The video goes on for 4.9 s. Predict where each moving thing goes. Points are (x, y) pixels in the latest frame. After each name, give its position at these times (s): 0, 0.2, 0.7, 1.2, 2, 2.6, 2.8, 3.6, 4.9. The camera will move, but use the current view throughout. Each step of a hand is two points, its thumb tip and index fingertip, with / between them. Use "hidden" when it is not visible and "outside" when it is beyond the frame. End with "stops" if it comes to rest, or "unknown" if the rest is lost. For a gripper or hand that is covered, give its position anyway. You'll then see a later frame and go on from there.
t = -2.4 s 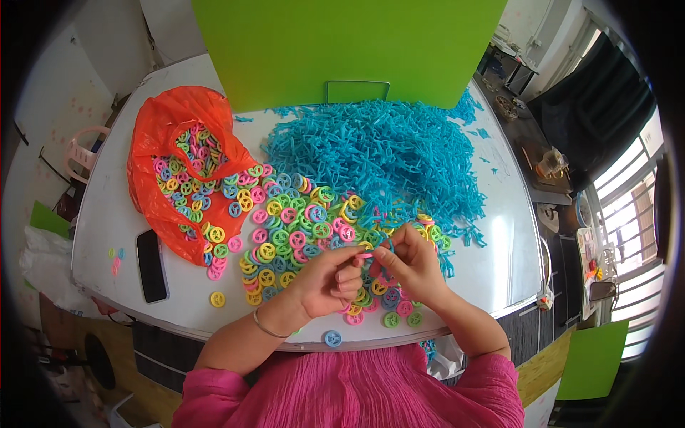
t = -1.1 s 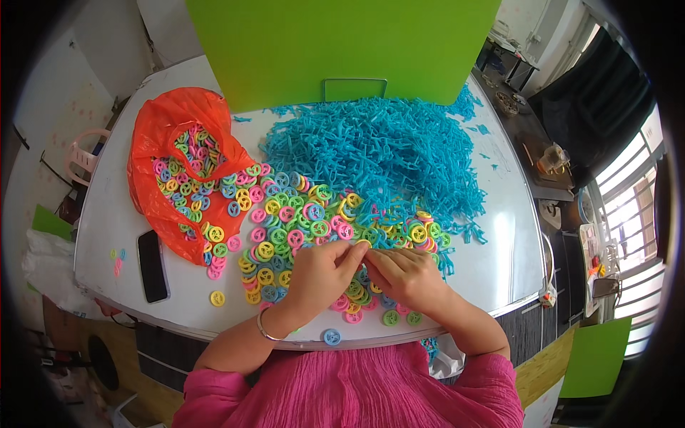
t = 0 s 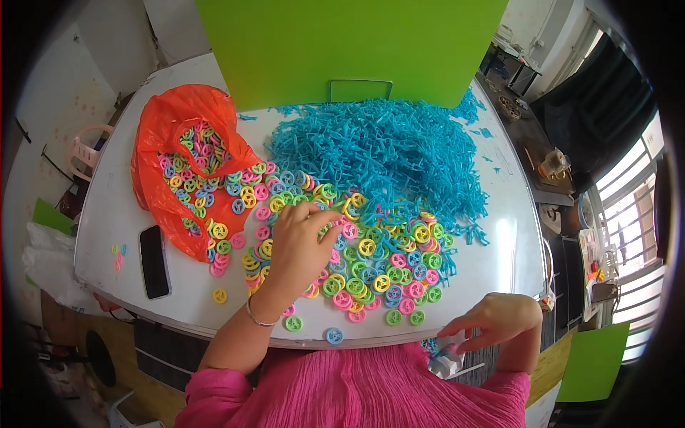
pink plastic wheel: (349, 230) (349, 230) (343, 213) (349, 216) (359, 223) (364, 234) (366, 234) hidden (396, 259)
teal plastic toy bike frame: hidden hidden hidden (383, 219) (376, 231) (373, 239) (375, 241) (380, 245) (398, 233)
left hand: (339, 229)/(338, 216) (346, 234)/(347, 222) (341, 214)/(337, 214) (345, 219)/(350, 215) (353, 223)/(356, 221) (357, 235)/(358, 230) (356, 235)/(358, 230) (349, 223)/(358, 219) (331, 229)/(326, 215)
right hand: (461, 348)/(446, 335) (423, 299)/(412, 287) (389, 208)/(389, 199) (401, 197)/(376, 204) (376, 233)/(368, 227) (373, 248)/(366, 227) (373, 251)/(369, 225) (383, 255)/(380, 216) (391, 229)/(386, 227)

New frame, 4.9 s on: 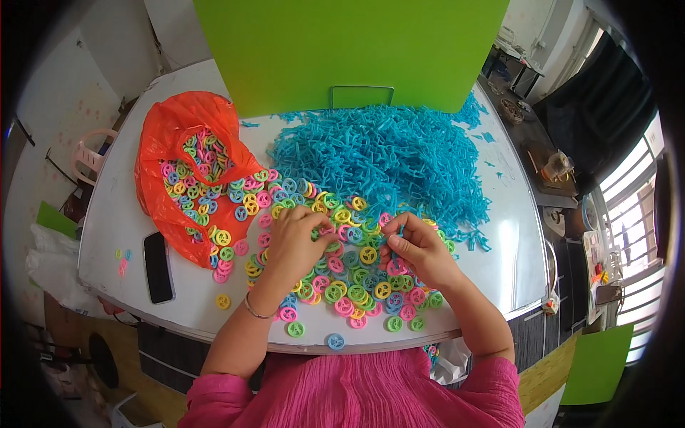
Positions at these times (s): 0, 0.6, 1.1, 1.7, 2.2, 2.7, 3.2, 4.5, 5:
pink plastic wheel: (396, 266) (395, 265) (388, 267) (376, 271) (382, 275) (389, 279) (395, 283) hidden hidden
teal plastic toy bike frame: (398, 240) (394, 237) (385, 248) (380, 250) (379, 256) (376, 257) (393, 265) hidden hidden
pink plastic wheel: hidden (342, 223) (369, 249) (367, 250) (364, 259) (362, 258) (376, 260) hidden hidden
green plastic wheel: hidden hidden hidden hidden hidden hidden hidden (339, 220) (364, 235)
teal plastic toy bike frame: hidden hidden hidden hidden hidden hidden hidden (407, 187) (377, 216)
left hand: (331, 236)/(327, 222) (338, 220)/(338, 217) (359, 243)/(366, 247) (357, 242)/(364, 254) (354, 242)/(358, 273) (354, 242)/(351, 273) (321, 219)/(311, 225) (340, 225)/(335, 217) (353, 237)/(360, 226)
right hand: (391, 236)/(386, 234) (389, 236)/(382, 233) (383, 252)/(384, 243) (379, 254)/(382, 250) (374, 258)/(377, 254) (373, 257)/(377, 257) (392, 251)/(389, 252) (411, 175)/(400, 178) (381, 217)/(374, 199)

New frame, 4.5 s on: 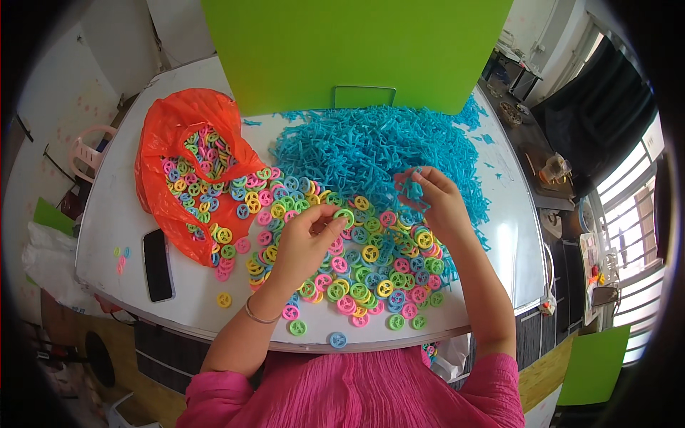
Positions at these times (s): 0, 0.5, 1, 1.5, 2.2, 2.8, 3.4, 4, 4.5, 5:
green plastic wheel: (344, 218) (369, 233) (361, 226) (357, 224) (369, 238) (344, 215) (335, 211) (361, 227) stops
teal plastic toy bike frame: (411, 187) (381, 215) (368, 214) (372, 216) (375, 213) (368, 218) (407, 204) (381, 220) (372, 228) (372, 229)
left hand: (345, 223)/(340, 216) (358, 235)/(365, 225) (359, 230)/(358, 219) (353, 227)/(356, 217) (361, 237)/(365, 226) (334, 219)/(343, 214) (339, 217)/(338, 217) (356, 231)/(356, 224) (358, 234)/(360, 219) (356, 239)/(357, 225)
right hand: (416, 175)/(404, 178) (386, 216)/(379, 198) (378, 229)/(375, 214) (383, 230)/(381, 191) (388, 221)/(383, 201) (393, 229)/(383, 214) (407, 209)/(409, 206) (386, 223)/(381, 220) (376, 246)/(373, 220) (376, 247)/(374, 230)

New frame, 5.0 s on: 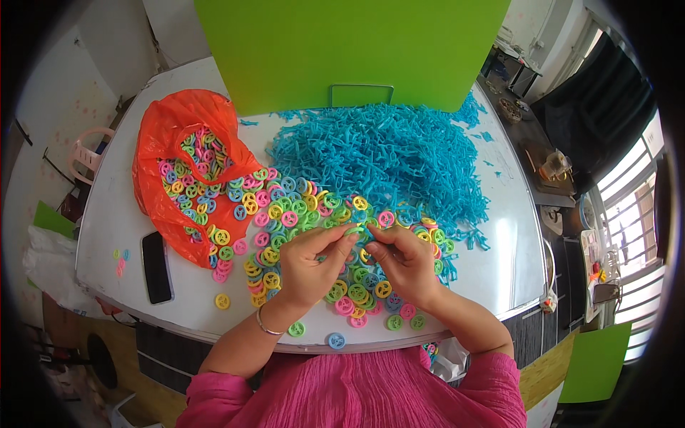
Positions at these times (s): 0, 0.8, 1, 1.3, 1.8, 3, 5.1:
green plastic wheel: (355, 230) (349, 223) (358, 230) (359, 233) (356, 232) (356, 239) (409, 247)
teal plastic toy bike frame: (367, 229) (375, 228) (375, 226) (374, 231) (371, 234) (366, 243) (404, 219)
left hand: (351, 240)/(352, 225) (347, 229)/(344, 218) (359, 238)/(356, 231) (352, 236)/(351, 236) (346, 231)/(348, 239) (346, 235)/(345, 241) (361, 236)/(356, 225)
right hand: (372, 248)/(369, 230) (383, 230)/(374, 223) (376, 235)/(368, 232) (373, 238)/(364, 228) (365, 248)/(361, 239) (367, 252)/(366, 230) (399, 210)/(398, 211)

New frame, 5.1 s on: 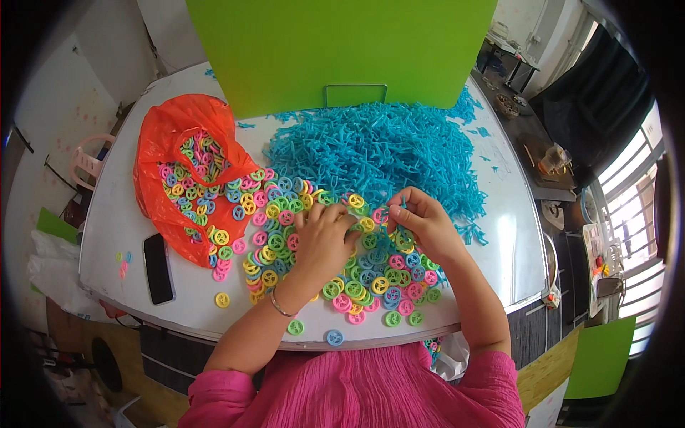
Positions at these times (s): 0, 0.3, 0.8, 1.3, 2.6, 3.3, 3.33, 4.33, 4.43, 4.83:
teal plastic toy bike frame: (399, 215) (392, 221) (373, 236) (375, 238) hidden hidden hidden hidden hidden hidden
green plastic wheel: hidden (359, 222) (356, 242) (356, 245) hidden hidden hidden hidden hidden hidden
teal plastic toy bike frame: hidden hidden hidden hidden hidden (388, 237) (389, 233) (379, 239) (379, 240) (378, 248)
left hand: (358, 233)/(353, 223) (358, 218)/(358, 219) (346, 230)/(357, 235) (347, 237)/(351, 249) (347, 246)/(332, 240) (337, 230)/(330, 223) (336, 232)/(330, 224) (359, 241)/(363, 229) stops
right hand: (394, 206)/(393, 207) (385, 219)/(386, 222) (365, 246)/(363, 235) (364, 241)/(365, 241) (461, 356)/(445, 341) (387, 247)/(383, 227) (389, 244)/(386, 225) (379, 247)/(375, 235) (376, 251)/(373, 238) (374, 259)/(375, 236)

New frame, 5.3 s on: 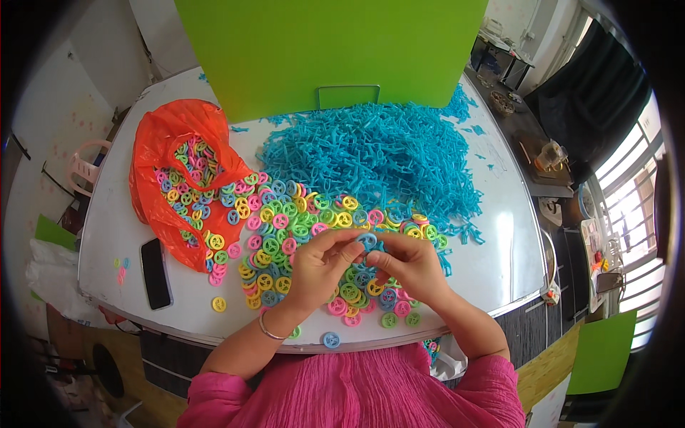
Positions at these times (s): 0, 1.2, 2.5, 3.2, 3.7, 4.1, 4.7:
light blue plastic wheel: (367, 242) (398, 263) (377, 275) (389, 282) (415, 285) (398, 308) hidden
teal plastic toy bike frame: (378, 247) (396, 241) (377, 260) (383, 265) (414, 264) (398, 286) hidden
light blue plastic wheel: hidden (371, 240) (363, 259) (367, 257) (401, 253) (384, 278) hidden
left hand: (358, 249)/(360, 232) (356, 237)/(366, 234) (355, 250)/(355, 269) (341, 235)/(340, 277) (361, 250)/(355, 239) (383, 289)/(383, 273) (347, 246)/(342, 228)
right hand: (371, 259)/(369, 231) (391, 233)/(389, 234) (372, 262)/(373, 258) (378, 244)/(373, 256) (416, 248)/(399, 246) (399, 273)/(402, 272) (457, 346)/(446, 329)

